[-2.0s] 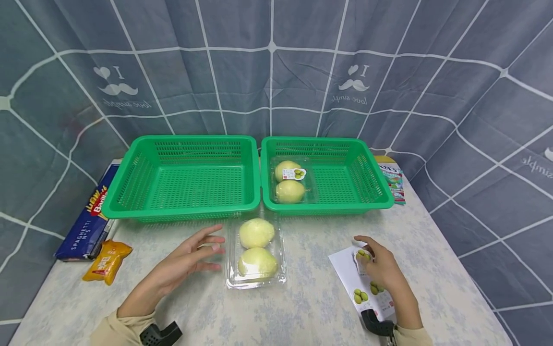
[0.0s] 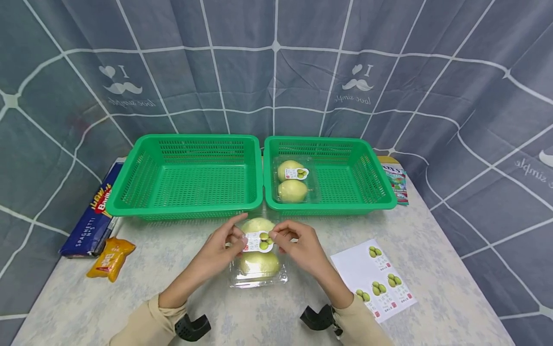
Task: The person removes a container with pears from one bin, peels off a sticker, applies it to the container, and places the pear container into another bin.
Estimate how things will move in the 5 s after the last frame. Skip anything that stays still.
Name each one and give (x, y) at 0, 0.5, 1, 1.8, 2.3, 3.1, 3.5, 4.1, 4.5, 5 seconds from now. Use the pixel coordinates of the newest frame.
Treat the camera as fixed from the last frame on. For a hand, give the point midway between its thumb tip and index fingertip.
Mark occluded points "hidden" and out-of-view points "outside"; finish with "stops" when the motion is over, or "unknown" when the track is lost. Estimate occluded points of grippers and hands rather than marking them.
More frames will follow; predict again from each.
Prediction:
left hand: (244, 227) (244, 231) (243, 235) (244, 236) (243, 236) (249, 251) (246, 247) (242, 243) (244, 247) (228, 240)
right hand: (267, 235) (265, 234) (265, 234) (265, 238) (264, 238) (254, 251) (255, 254) (261, 250) (261, 250) (280, 233)

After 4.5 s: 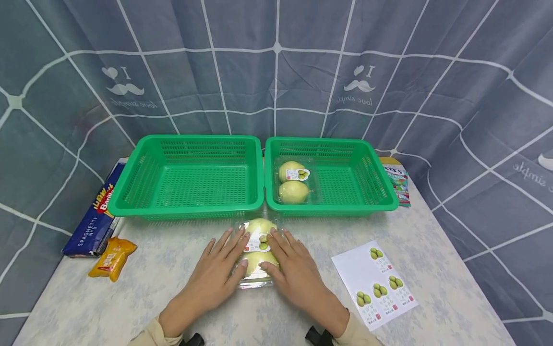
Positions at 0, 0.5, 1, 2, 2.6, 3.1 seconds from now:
clear plastic container with two pears: (258, 253) (259, 252) (260, 254) (260, 256) (267, 266) hidden
white pear label sticker: (257, 242) (258, 242) (259, 245) (259, 248) (267, 258) hidden
left hand: (245, 247) (229, 240) (228, 241) (230, 242) (236, 251) unknown
right hand: (261, 250) (281, 234) (283, 241) (284, 245) (295, 253) unknown

